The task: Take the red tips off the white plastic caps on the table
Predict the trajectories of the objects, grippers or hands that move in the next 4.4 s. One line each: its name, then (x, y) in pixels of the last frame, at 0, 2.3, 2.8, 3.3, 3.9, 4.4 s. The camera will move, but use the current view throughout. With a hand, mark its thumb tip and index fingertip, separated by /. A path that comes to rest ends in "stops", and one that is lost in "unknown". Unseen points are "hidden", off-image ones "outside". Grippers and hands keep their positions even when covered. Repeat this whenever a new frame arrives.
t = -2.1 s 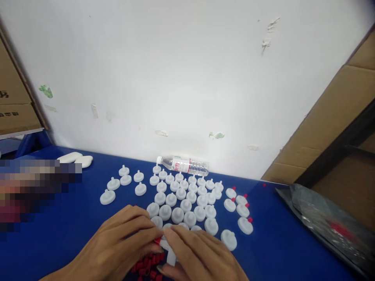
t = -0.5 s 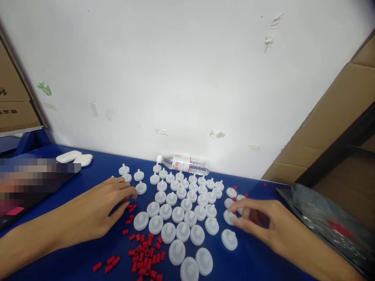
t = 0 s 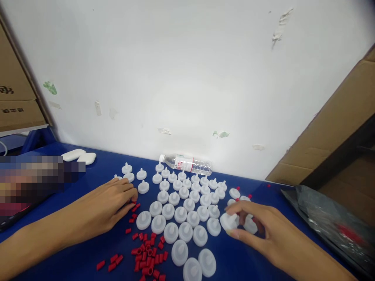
white plastic cap: (229, 222) hidden hidden hidden (225, 230) (226, 250)
small red tip: hidden hidden hidden hidden (226, 224) (231, 244)

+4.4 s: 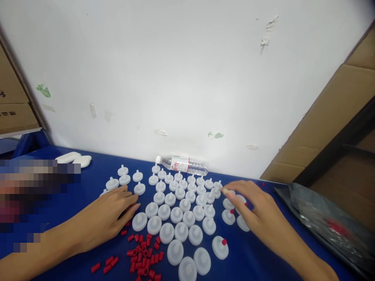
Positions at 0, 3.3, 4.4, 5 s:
white plastic cap: (220, 247) (191, 236) (220, 246) (228, 240)
small red tip: (224, 242) (178, 241) (225, 242) (233, 237)
left hand: (140, 204)/(132, 216) (141, 248)/(157, 247) (107, 216)/(136, 205) (116, 189)/(131, 183)
right hand: (225, 195)/(220, 195) (190, 246)/(178, 243) (215, 250)/(216, 238) (222, 206)/(218, 205)

